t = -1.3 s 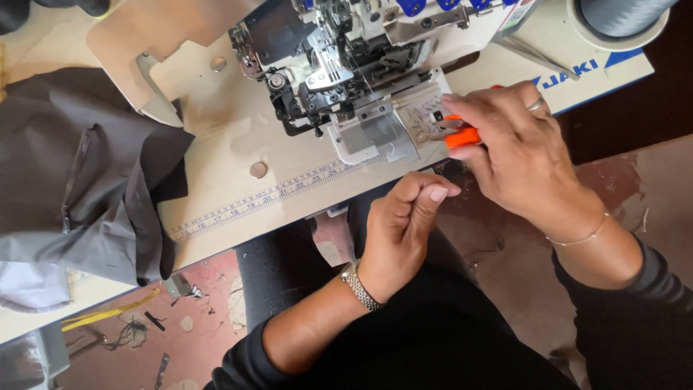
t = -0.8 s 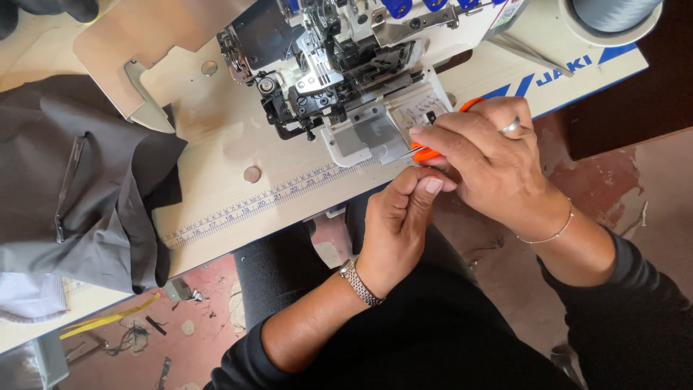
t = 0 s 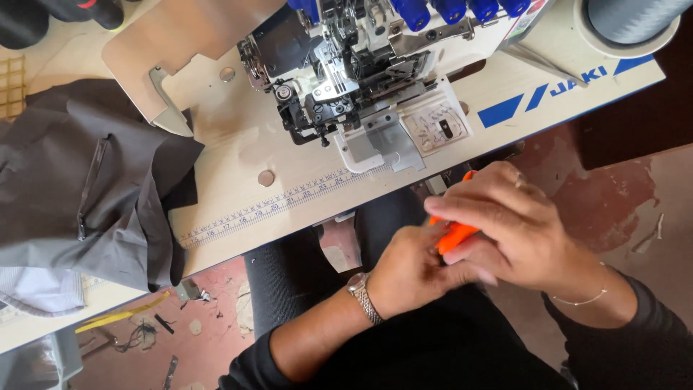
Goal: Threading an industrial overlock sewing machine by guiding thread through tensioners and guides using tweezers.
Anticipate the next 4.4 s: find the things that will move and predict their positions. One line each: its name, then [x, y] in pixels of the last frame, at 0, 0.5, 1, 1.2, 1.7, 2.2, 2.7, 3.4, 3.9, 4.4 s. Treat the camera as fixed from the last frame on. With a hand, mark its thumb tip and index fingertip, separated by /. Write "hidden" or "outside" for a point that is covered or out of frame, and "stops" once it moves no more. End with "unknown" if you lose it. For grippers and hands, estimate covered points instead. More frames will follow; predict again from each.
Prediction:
orange thread snips: [457, 234] [539, 112] [522, 94] [505, 103] [528, 99] stops
left hand: [482, 281]/[476, 220] [379, 230]/[396, 226] [298, 174]/[300, 166] [353, 150]/[331, 152] [361, 142]/[350, 151] [390, 134]/[388, 156] [390, 139]/[389, 160] [399, 124]/[407, 113] [391, 141]/[406, 130] [383, 149]/[392, 157]
right hand: [451, 243]/[441, 198] [588, 96]/[546, 77] [523, 94]/[527, 63] [499, 118]/[501, 88] [414, 166]/[423, 176] [373, 57]/[353, 90] [364, 77]/[365, 85] [435, 156]/[435, 166] [420, 165]/[434, 175] [365, 96]/[369, 70]

